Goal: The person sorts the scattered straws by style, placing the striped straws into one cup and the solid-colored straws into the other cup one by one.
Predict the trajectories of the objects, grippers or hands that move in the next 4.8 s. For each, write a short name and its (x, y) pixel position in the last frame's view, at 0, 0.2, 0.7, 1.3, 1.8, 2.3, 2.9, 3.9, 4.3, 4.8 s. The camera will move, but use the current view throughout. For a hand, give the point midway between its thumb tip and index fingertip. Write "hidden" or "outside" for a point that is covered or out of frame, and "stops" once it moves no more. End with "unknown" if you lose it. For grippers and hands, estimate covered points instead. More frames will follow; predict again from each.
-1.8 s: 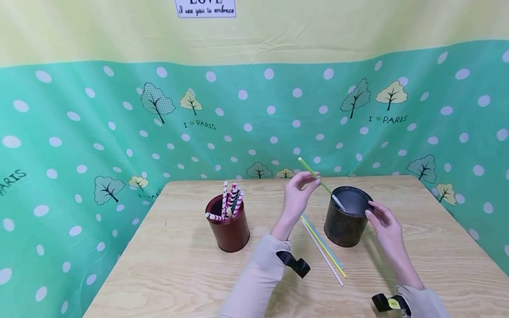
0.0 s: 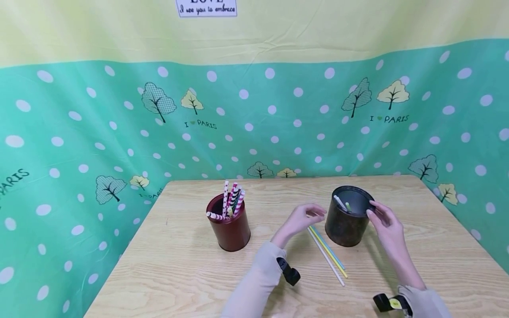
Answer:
pale pink straw: (324, 253) (324, 253) (324, 253) (320, 254) (317, 254) (317, 254) (318, 255) (329, 237) (325, 216) (320, 192)
left hand: (323, 217) (322, 230) (318, 246) (315, 250) (313, 253) (313, 253) (313, 253) (320, 237) (320, 222) (321, 202)

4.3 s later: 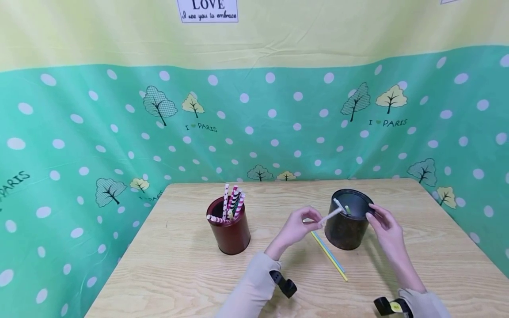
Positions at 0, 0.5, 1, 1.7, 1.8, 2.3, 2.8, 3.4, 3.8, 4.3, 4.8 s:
pale pink straw: (325, 218) (320, 194) (316, 180) (333, 184) (335, 186) (344, 208) stops
left hand: (320, 224) (321, 204) (322, 187) (335, 184) (336, 186) (331, 193) (324, 211) (321, 231) (319, 238) (317, 245) (317, 245)

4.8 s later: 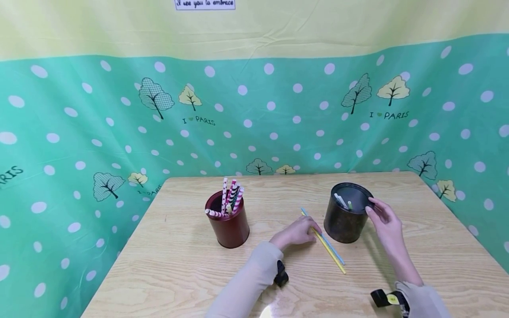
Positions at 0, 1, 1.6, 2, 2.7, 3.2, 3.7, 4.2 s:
yellow straw: (324, 243) (320, 244) (319, 246) (318, 246) (320, 238) (323, 229) (321, 221) (320, 207)
left hand: (316, 239) (314, 244) (313, 247) (314, 247) (313, 239) (315, 230) (317, 224) (315, 211)

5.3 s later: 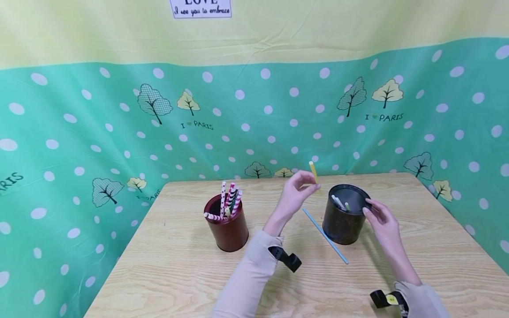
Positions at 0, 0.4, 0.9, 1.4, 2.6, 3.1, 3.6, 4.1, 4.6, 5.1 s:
yellow straw: (316, 178) (321, 175) (329, 175) (335, 180) (337, 201) stops
blue straw: (325, 236) (325, 236) (325, 236) (325, 236) (325, 236) (325, 236) (325, 236) (324, 236) (321, 238) (314, 241)
left hand: (316, 183) (320, 179) (330, 180) (334, 183) (321, 211) (319, 221) (318, 226) (318, 229) (314, 234) (310, 239)

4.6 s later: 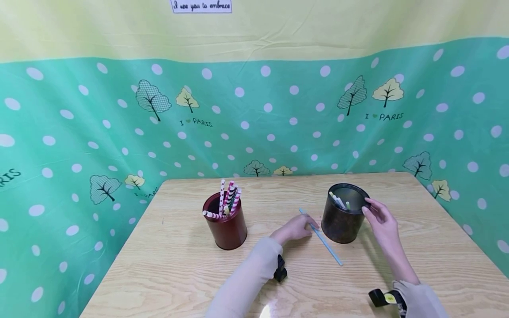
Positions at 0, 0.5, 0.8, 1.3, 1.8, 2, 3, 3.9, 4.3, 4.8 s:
blue straw: (320, 237) (313, 240) (310, 242) (310, 242) (310, 242) (311, 242) (317, 224) (315, 195) (314, 183) (320, 179)
left hand: (313, 233) (309, 238) (309, 242) (308, 245) (307, 245) (309, 245) (314, 227) (314, 199) (314, 187) (318, 180)

